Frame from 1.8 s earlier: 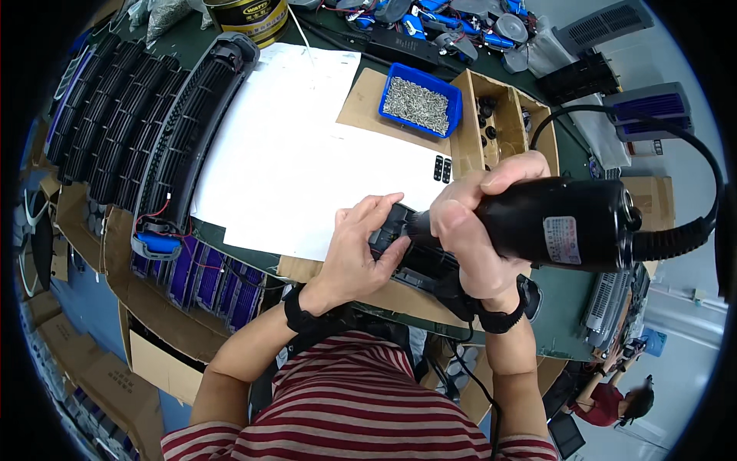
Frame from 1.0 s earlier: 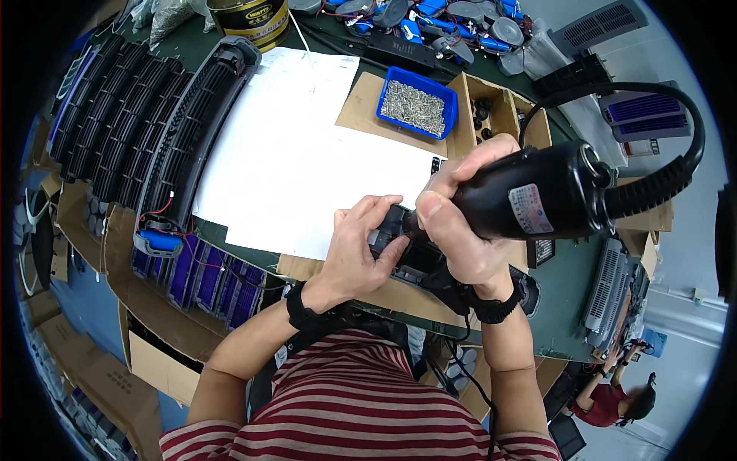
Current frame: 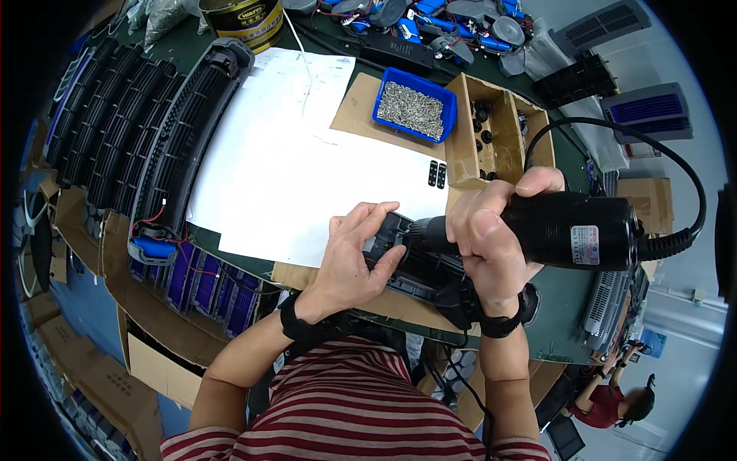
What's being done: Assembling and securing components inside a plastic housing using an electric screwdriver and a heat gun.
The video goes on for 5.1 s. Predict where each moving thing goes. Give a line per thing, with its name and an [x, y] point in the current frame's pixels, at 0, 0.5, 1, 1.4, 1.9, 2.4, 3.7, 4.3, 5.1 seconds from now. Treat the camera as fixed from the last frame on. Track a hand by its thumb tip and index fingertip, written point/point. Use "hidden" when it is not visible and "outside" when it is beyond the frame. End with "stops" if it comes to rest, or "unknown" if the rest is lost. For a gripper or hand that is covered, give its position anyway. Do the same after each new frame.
black electric screwdriver: [530, 232] [515, 252] [538, 286] [511, 289] [478, 309] [611, 277] hidden hidden [572, 284]
long grey plastic fan housing with black rotor: [440, 272] [428, 282] [442, 270] [437, 280] [428, 283] [458, 281] [462, 281] [465, 284] [457, 278]
left hand: [398, 253]/[398, 205] [396, 255]/[400, 208] [412, 310]/[411, 205] [409, 302]/[411, 243] [410, 295]/[408, 238] [389, 295]/[400, 237] [392, 294]/[397, 207] [388, 290]/[395, 190] [378, 21]/outside
right hand: [479, 216]/[520, 181] [416, 239]/[472, 209] [484, 276]/[536, 230] [447, 271]/[496, 235] [407, 280]/[469, 248] [614, 241]/[617, 229] [483, 150]/[472, 133] [484, 153]/[474, 137] [508, 305]/[509, 283]

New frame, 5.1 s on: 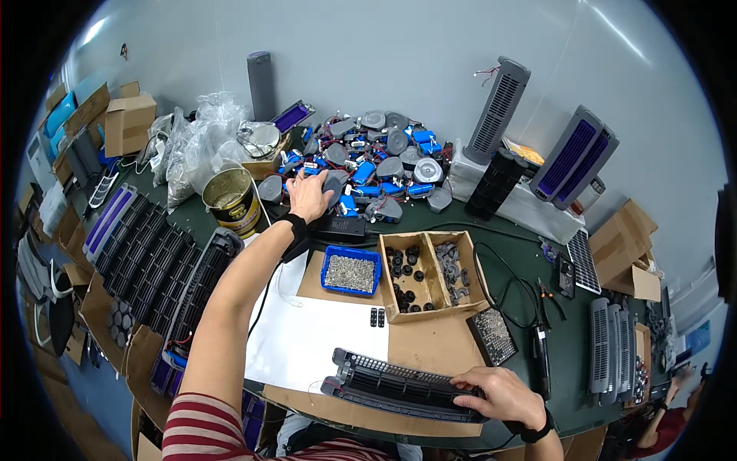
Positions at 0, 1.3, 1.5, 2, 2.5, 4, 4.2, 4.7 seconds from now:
long grey plastic fan housing with black rotor: [405, 388] [415, 421] stops
grey end cap with blue battery and wires: [332, 184] [369, 400] [363, 407] [366, 400] [366, 389] [382, 376] [385, 381] [367, 369]
left hand: [329, 197]/[325, 172] [329, 346]/[385, 350] [338, 348]/[395, 366] [391, 424]/[393, 359] [372, 404]/[372, 352] [383, 392]/[378, 350] [378, 388]/[379, 349] [372, 389]/[359, 344]
right hand: [457, 401]/[457, 383] [377, 403]/[371, 374] [381, 407]/[355, 388] [353, 404]/[352, 397] [396, 394]/[377, 378] [400, 402]/[392, 396] [402, 401]/[395, 398] [398, 392]/[408, 388]

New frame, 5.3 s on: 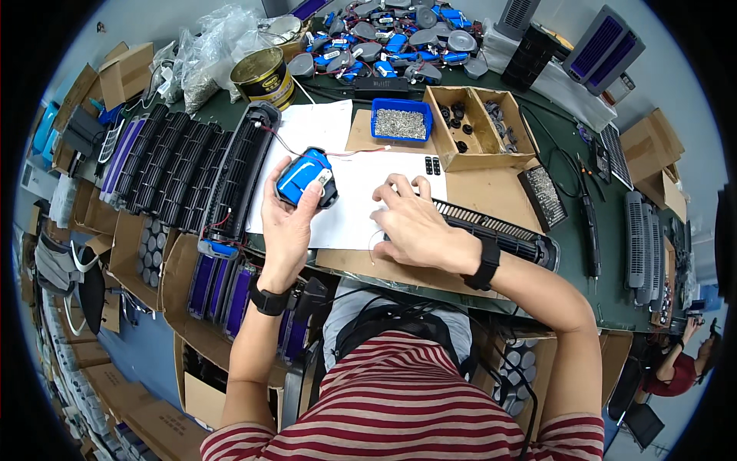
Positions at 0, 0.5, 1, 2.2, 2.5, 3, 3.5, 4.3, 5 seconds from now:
long grey plastic fan housing with black rotor: [474, 230] [471, 234] [464, 245] [480, 241] [478, 240] [478, 241] [478, 238] [480, 239] [474, 247]
grey end cap with blue battery and wires: [305, 180] [371, 199] [384, 201] [400, 213] [398, 214] [399, 215] [402, 211] [409, 215] [406, 195]
left hand: [318, 183]/[293, 160] [388, 210]/[358, 187] [392, 217]/[370, 196] [420, 263]/[406, 184] [420, 267]/[409, 185] [421, 265]/[408, 185] [426, 263]/[406, 182] [430, 268]/[416, 188] [442, 249]/[405, 155]
right hand: [374, 241]/[370, 208] [432, 252]/[443, 219] [406, 202]/[429, 205] [430, 260]/[413, 219] [429, 258]/[414, 222] [428, 257]/[415, 215] [423, 257]/[422, 210] [427, 261]/[416, 232] [430, 254]/[433, 208]

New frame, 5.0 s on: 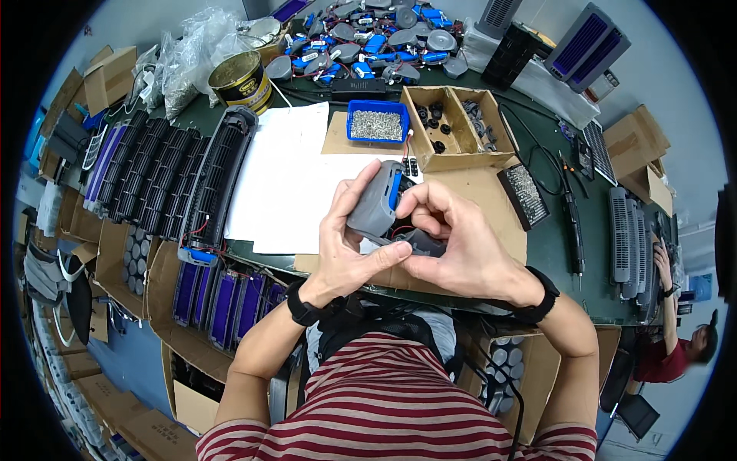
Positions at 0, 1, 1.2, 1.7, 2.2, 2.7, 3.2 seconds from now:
black electric screwdriver: [573, 230] hidden hidden hidden [572, 223] [603, 214] [609, 218]
long grey plastic fan housing with black rotor: [443, 251] [495, 212] [498, 219] [508, 216] [382, 228] [400, 229] [398, 229]
grey end cap with blue battery and wires: [378, 201] [570, 207] [582, 220] [564, 201] [466, 244] [476, 244] [475, 243]
left hand: [414, 253]/[377, 161] [530, 259]/[559, 132] [539, 253]/[583, 156] [526, 234]/[583, 178] [436, 262]/[477, 221] [450, 269]/[489, 233] [448, 270]/[485, 233]
right hand: [404, 258]/[404, 213] [576, 178]/[541, 147] [584, 205]/[557, 162] [593, 195]/[578, 157] [566, 239]/[575, 228] [625, 204]/[606, 184] [619, 210]/[621, 179]

